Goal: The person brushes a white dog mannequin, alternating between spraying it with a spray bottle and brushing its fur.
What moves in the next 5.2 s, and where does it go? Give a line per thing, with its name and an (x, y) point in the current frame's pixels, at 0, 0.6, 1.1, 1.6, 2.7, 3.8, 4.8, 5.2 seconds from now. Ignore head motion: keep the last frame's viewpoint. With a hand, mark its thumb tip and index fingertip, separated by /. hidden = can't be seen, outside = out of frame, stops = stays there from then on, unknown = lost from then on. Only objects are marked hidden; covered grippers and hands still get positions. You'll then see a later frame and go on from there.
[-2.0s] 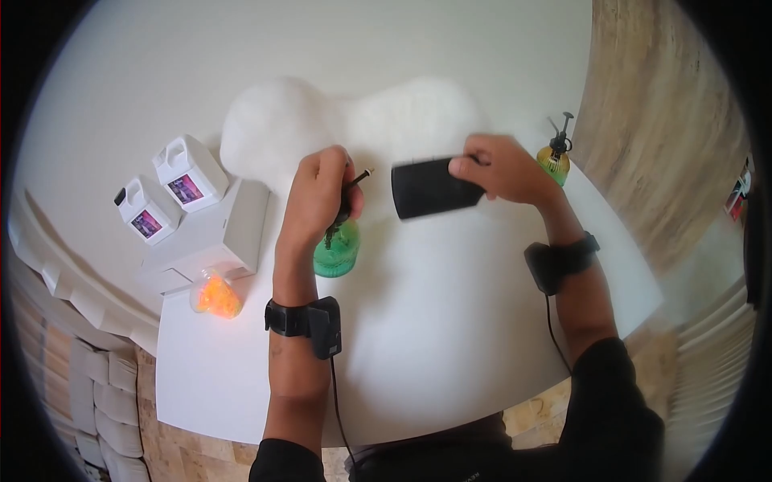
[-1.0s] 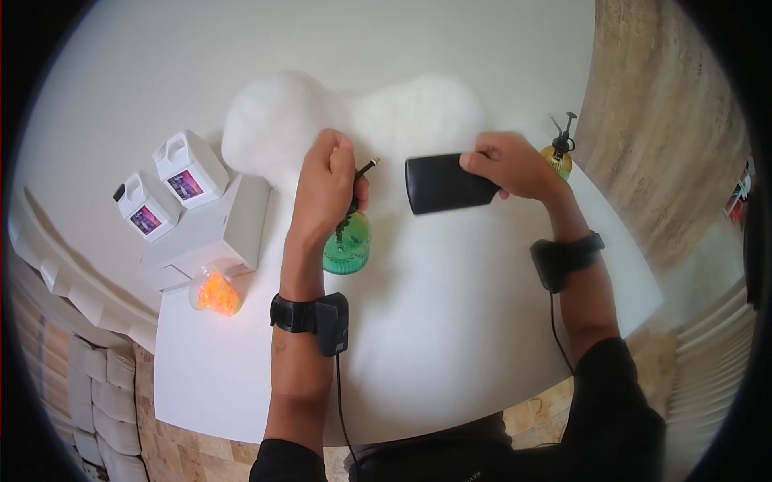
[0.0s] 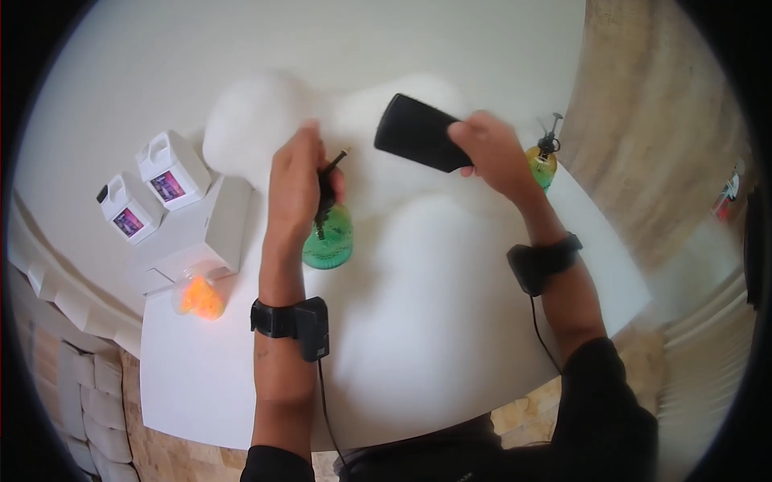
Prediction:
green glass spray bottle: (328, 235) (343, 220) (333, 238) (334, 235) (326, 247) (318, 241) (318, 250) (331, 233)
black paddle brush: (427, 135) (439, 129) (444, 201) (438, 180) (437, 136) (425, 157) (430, 179) (428, 147)
left hand: (310, 120)/(318, 158) (296, 109)/(326, 161) (315, 126)/(330, 163) (320, 135)/(331, 156) (345, 138)/(338, 174) (312, 127)/(324, 172) (332, 137)/(335, 182) (298, 119)/(315, 158)
right hand: (449, 124)/(463, 143) (463, 114)/(475, 138) (449, 177)/(475, 184) (447, 158)/(471, 172) (461, 122)/(472, 142) (444, 140)/(459, 156) (443, 161)/(463, 172) (447, 140)/(461, 155)

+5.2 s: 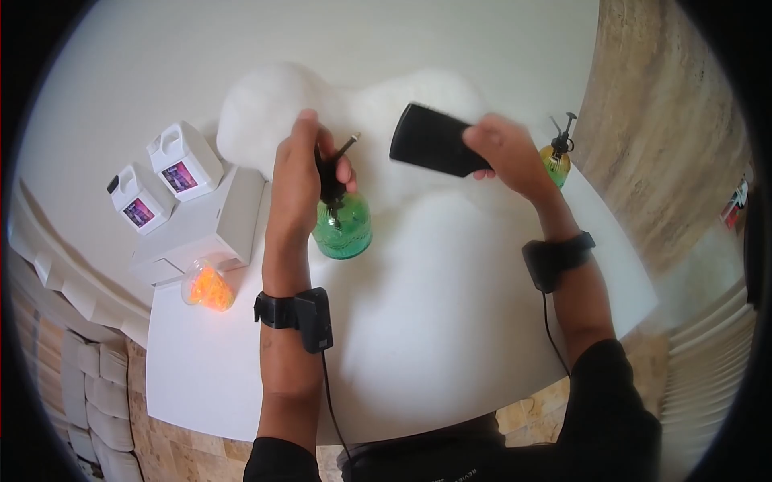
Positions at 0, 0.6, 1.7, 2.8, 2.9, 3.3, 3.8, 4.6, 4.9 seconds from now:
green glass spray bottle: (341, 224) (330, 232) (338, 218) (327, 250) (327, 244) (342, 217) (339, 225) (338, 224) (330, 249)
black paddle brush: (440, 142) (442, 164) (438, 142) (451, 232) (442, 196) (442, 127) (434, 177) (437, 151) (446, 226)
left hand: (311, 111)/(328, 150) (334, 124)/(337, 164) (314, 113)/(326, 155) (371, 148)/(358, 194) (356, 136)/(351, 179) (303, 108)/(325, 147) (324, 115)/(337, 157) (317, 113)/(329, 155) (361, 137)/(355, 179)
right hand: (459, 135)/(473, 152) (459, 146)/(476, 162) (463, 129)/(475, 147) (455, 207)/(482, 203) (452, 182)/(478, 187) (470, 114)/(474, 137) (448, 158)/(465, 171) (457, 135)/(472, 152) (451, 199)/(477, 199)

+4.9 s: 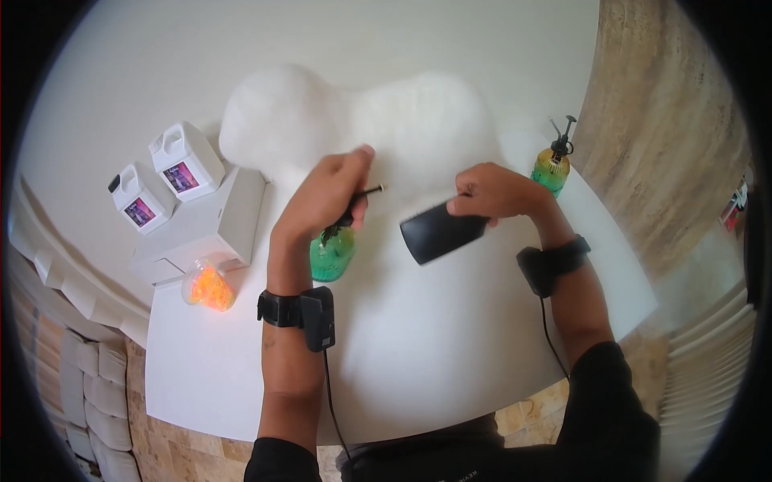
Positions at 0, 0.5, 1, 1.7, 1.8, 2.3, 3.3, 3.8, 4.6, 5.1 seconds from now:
green glass spray bottle: (332, 249) (343, 224) (348, 228) (367, 269) (369, 256) (357, 262) (351, 285) (362, 237) (370, 226) (337, 286)
black paddle brush: (446, 228) (452, 126) (439, 166) (450, 154) (448, 134) (448, 224) (450, 225) (448, 164) (454, 144) (450, 235)
left hand: (363, 139)/(357, 180) (308, 110)/(324, 150) (335, 129)/(342, 147) (354, 174)/(358, 199) (343, 155)/(354, 184) (326, 163)/(334, 199) (350, 198)/(350, 221) (340, 138)/(346, 167) (334, 120)/(345, 152) (336, 191)/(341, 221)
right hand: (451, 201)/(477, 201) (479, 115)/(483, 135) (457, 156)/(473, 169) (469, 137)/(485, 154) (473, 122)/(483, 143) (454, 204)/(478, 201) (456, 208)/(483, 203) (460, 150)/(481, 165) (473, 126)/(492, 149) (456, 220)/(485, 210)

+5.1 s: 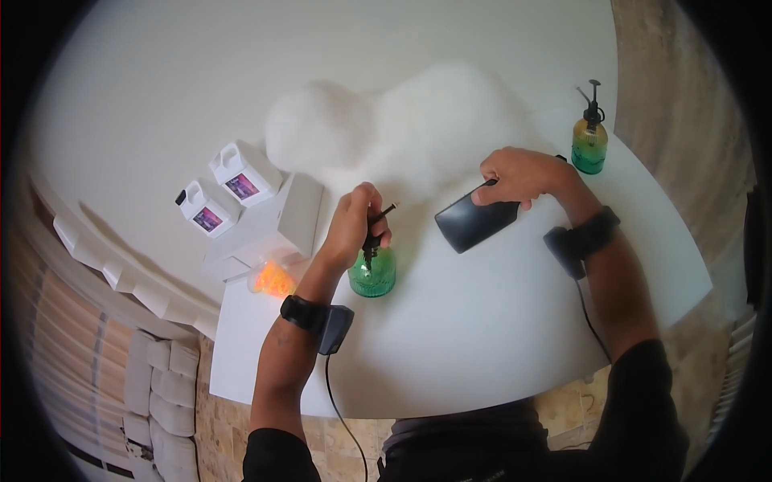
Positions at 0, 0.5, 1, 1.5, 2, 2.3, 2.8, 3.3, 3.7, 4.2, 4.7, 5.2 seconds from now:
green glass spray bottle: (373, 268) (389, 212) (396, 237) (377, 251) (395, 221) (379, 242) (377, 244) (382, 242) (381, 247) (388, 240) (392, 221) (391, 256)
black paddle brush: (479, 216) (460, 105) (453, 151) (474, 212) (452, 137) (449, 167) (443, 151) (455, 165) (445, 157) (483, 210) (457, 143) (458, 170)
left hand: (365, 184)/(374, 210) (341, 128)/(361, 152) (365, 158)/(380, 183) (335, 173)/(356, 199) (346, 137)/(367, 163) (333, 166)/(351, 191) (334, 162)/(355, 187) (330, 163)/(353, 188) (329, 170)/(352, 195) (345, 158)/(368, 184) (338, 136)/(368, 162) (376, 178)/(386, 195)
right hand: (483, 200)/(511, 188) (481, 92)/(504, 117) (465, 134)/(487, 145) (476, 195)/(504, 189) (464, 122)/(488, 136) (459, 151)/(480, 157) (453, 143)/(477, 155) (464, 151)/(486, 158) (455, 150)/(479, 159) (488, 194)/(513, 186) (469, 122)/(493, 136) (467, 154)/(493, 161)

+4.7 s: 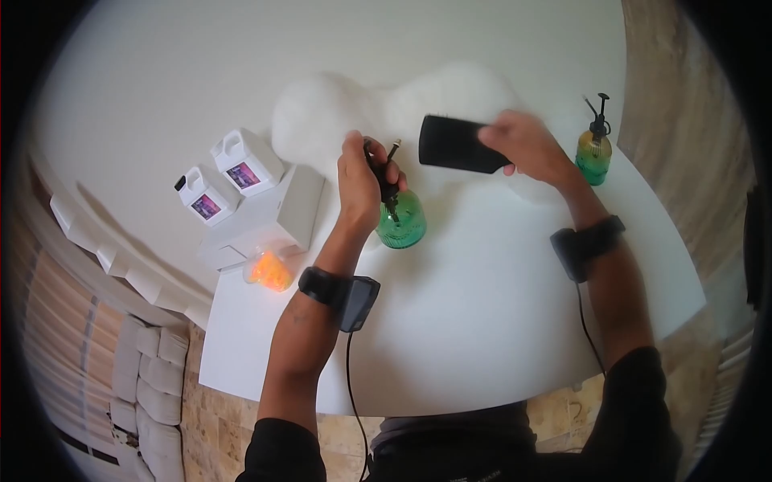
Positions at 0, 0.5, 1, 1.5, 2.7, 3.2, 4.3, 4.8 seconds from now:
green glass spray bottle: (399, 218) (395, 252) (408, 238) (415, 223) (417, 242) (411, 221) (402, 244) (405, 223)
black paddle brush: (467, 146) (467, 172) (467, 136) (473, 133) (476, 149) (471, 123) (469, 172) (462, 129)
left hand: (351, 130)/(379, 158) (386, 174)/(394, 192) (403, 153)/(406, 175) (391, 127)/(404, 160) (401, 155)/(413, 177) (373, 128)/(389, 155) (357, 167)/(379, 188) (356, 144)/(375, 165)
right hand: (481, 126)/(502, 141) (477, 157)/(500, 165) (481, 118)/(498, 138) (486, 114)/(505, 137) (484, 128)/(516, 145) (489, 107)/(510, 132) (476, 157)/(498, 164) (479, 117)/(496, 136)

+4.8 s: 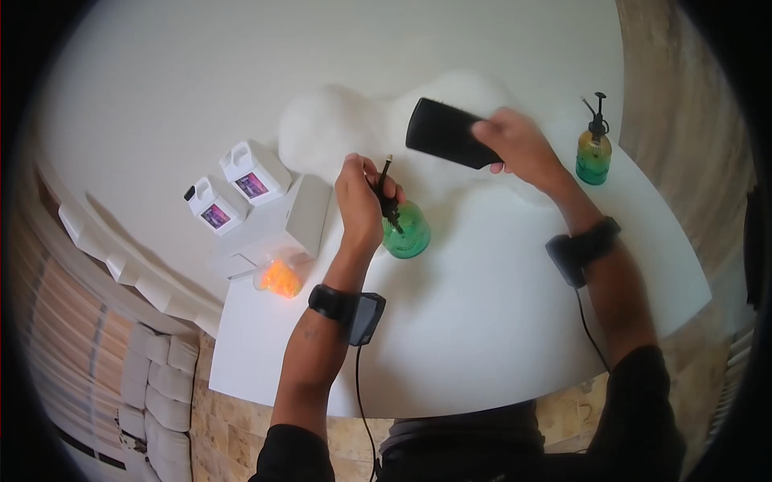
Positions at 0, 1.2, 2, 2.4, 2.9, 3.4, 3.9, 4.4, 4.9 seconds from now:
green glass spray bottle: (404, 228) (326, 264) (309, 259) (317, 274) (319, 265) (305, 260) (307, 269) (311, 251) (309, 266)
black paddle brush: (456, 135) (427, 146) (404, 133) (430, 195) (403, 147) (421, 189) (419, 193) (409, 133) (435, 219)
left hand: (355, 153)/(374, 172) (281, 179)/(307, 204) (256, 181)/(287, 196) (297, 186)/(316, 214) (286, 178)/(308, 206) (273, 182)/(292, 205) (283, 183)/(297, 210) (272, 167)/(298, 194) (308, 186)/(313, 217)
right hand: (472, 122)/(490, 140) (436, 133)/(448, 148) (409, 122)/(428, 139) (438, 182)/(457, 187) (412, 133)/(432, 149) (429, 173)/(452, 176) (428, 180)/(448, 183) (413, 120)/(432, 136) (436, 202)/(459, 201)

